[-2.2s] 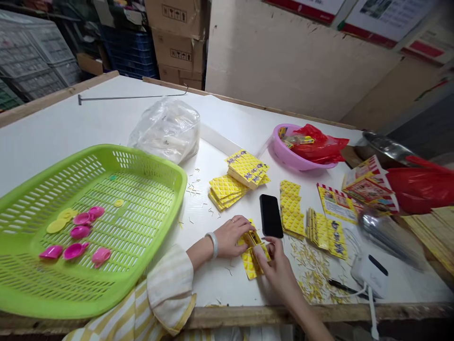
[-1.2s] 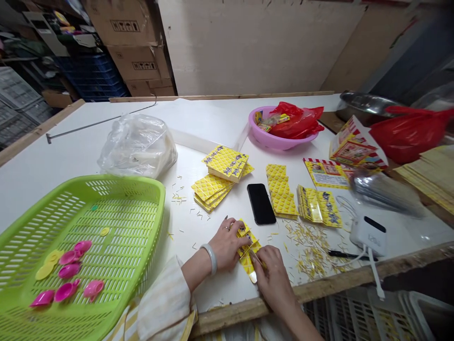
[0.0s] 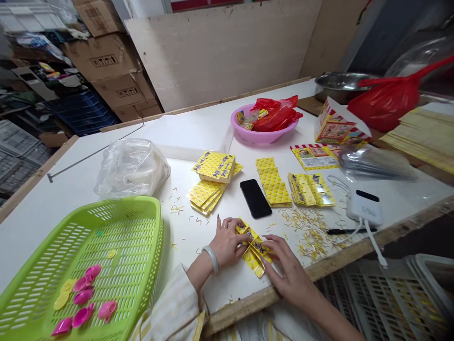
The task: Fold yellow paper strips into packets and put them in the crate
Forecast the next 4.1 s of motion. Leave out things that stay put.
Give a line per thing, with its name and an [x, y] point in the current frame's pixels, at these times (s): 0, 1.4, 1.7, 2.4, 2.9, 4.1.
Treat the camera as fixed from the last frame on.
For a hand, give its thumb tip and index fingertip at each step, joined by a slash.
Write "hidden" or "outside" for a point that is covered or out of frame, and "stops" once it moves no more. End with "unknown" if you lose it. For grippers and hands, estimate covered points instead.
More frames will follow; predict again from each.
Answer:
left hand: [246, 248]/[253, 243] [235, 238]/[245, 234] [239, 240]/[245, 234] [233, 230]/[237, 214] [243, 253]/[250, 247] [242, 247]/[247, 247]
right hand: [265, 259]/[260, 245] [256, 257]/[253, 246] [255, 256]/[252, 245] [262, 253]/[262, 238] [262, 248]/[256, 251] [269, 242]/[262, 223]

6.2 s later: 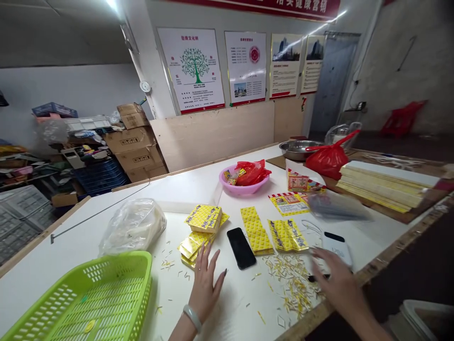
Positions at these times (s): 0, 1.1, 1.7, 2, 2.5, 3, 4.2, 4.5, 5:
long yellow patterned paper strip: hidden hidden hidden hidden [247, 224] [254, 225] [209, 305] [212, 306] [205, 304]
left hand: [219, 269]/[219, 250] [207, 285]/[211, 269] [207, 286]/[211, 270] [207, 285]/[211, 270] [207, 284]/[210, 268] [204, 280]/[203, 264] [215, 273]/[223, 273] [215, 274]/[222, 280] [211, 271]/[218, 267]
right hand: [295, 257]/[291, 244] [259, 251]/[255, 239] [258, 248]/[254, 243] [260, 241]/[256, 243] [246, 229]/[260, 220] [243, 233]/[257, 219] [227, 278]/[229, 257] [225, 277]/[230, 258] [227, 274]/[226, 264]

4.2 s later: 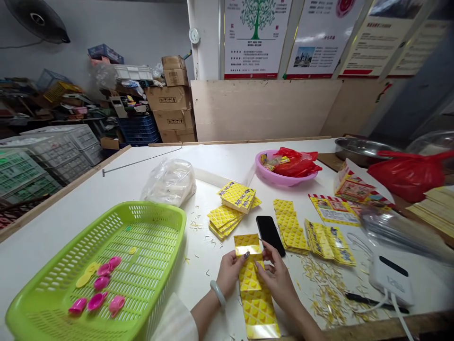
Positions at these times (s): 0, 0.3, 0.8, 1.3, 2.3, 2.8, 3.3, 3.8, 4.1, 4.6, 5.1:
long yellow patterned paper strip: [254, 286] [255, 287] [254, 286] [261, 289] [259, 263] [273, 273] [262, 262] [261, 294] [274, 314] stops
slotted yellow sheet with cartoon print: hidden hidden hidden hidden hidden hidden [325, 240] [325, 240] [318, 238] [271, 266] [275, 276]
left hand: [247, 253]/[251, 254] [246, 253]/[250, 260] [245, 250]/[248, 248] [253, 257]/[258, 256] [250, 257]/[250, 270] [258, 265]/[254, 279] [250, 261]/[248, 277] [246, 290]/[239, 311] [255, 256]/[258, 250] [254, 249]/[245, 229] [262, 264]/[252, 236]
right hand: [257, 261]/[260, 242] [254, 259]/[260, 243] [262, 259]/[258, 248] [262, 254]/[255, 259] [263, 272]/[261, 273] [267, 271]/[254, 275] [309, 247]/[312, 255] [338, 246]/[337, 239] [343, 251]/[337, 242] [296, 266]/[309, 237] [286, 270]/[278, 243]

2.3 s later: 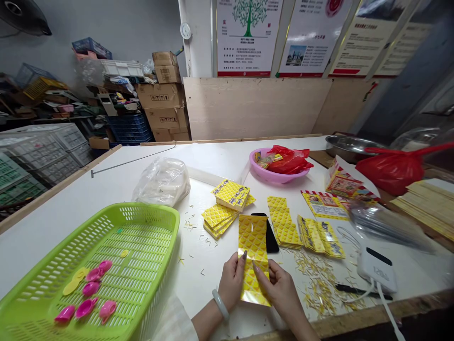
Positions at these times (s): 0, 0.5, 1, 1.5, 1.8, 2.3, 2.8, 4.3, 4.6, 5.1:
long yellow patterned paper strip: [253, 260] [267, 269] [257, 259] [256, 290] [267, 311] [267, 311] [267, 311] [267, 311] [267, 311] [244, 287]
slotted yellow sheet with cartoon print: hidden hidden [318, 235] [318, 234] [311, 233] [265, 262] [269, 272] [270, 258] [280, 273] [260, 259]
left hand: [245, 254]/[245, 267] [253, 262]/[249, 276] [245, 258]/[244, 274] [242, 287]/[235, 308] [249, 253]/[253, 247] [248, 246]/[239, 227] [256, 260]/[247, 233] [264, 255]/[268, 254] [266, 264]/[268, 253] [244, 258]/[241, 257]
right hand: [258, 268]/[256, 269] [262, 267]/[250, 271] [303, 242]/[305, 249] [330, 240]/[329, 234] [335, 245]/[329, 236] [289, 262]/[302, 232] [280, 265]/[272, 239] [267, 270]/[268, 256] [283, 262]/[284, 275] [257, 248]/[261, 256]

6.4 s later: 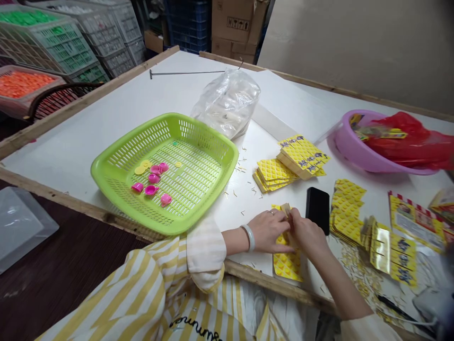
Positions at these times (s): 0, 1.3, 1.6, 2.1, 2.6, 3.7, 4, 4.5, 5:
long yellow patterned paper strip: [287, 257] [280, 240] [277, 240] [279, 238] [282, 237] [283, 229] [290, 237] [294, 240] [297, 243]
slotted yellow sheet with cartoon print: [287, 218] [290, 222] [290, 225] [294, 228] [292, 228] [290, 228] [288, 231] stops
left hand: [290, 245]/[284, 228] [285, 230]/[284, 231] [284, 231]/[284, 232] [286, 230]/[286, 231] [283, 230]/[283, 232] [289, 246]/[292, 233] [279, 241]/[285, 235] [275, 242]/[281, 233] [282, 237]/[285, 234]
right hand: [288, 218]/[291, 220] [290, 217]/[293, 220] [290, 217]/[293, 222] [290, 236]/[305, 228] [293, 242]/[293, 252] [280, 248]/[278, 248] [298, 248]/[300, 240] [297, 236]/[295, 241] [295, 231]/[291, 223]

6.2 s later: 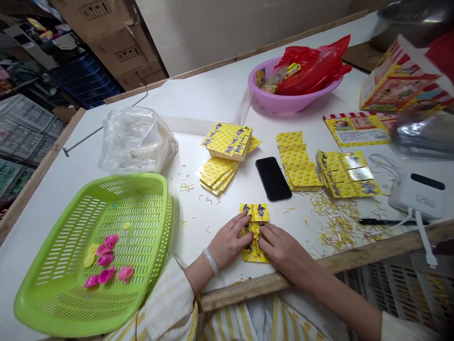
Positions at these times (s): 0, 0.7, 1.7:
long yellow patterned paper strip: [255, 239] [254, 236] [310, 239]
slotted yellow sheet with cartoon print: [255, 229] [254, 227] [311, 226]
left hand: [248, 237]/[252, 235] [248, 236]/[253, 237] [285, 234]/[276, 200]
right hand: [265, 241]/[258, 243] [261, 242]/[254, 243] [328, 250]/[318, 219]

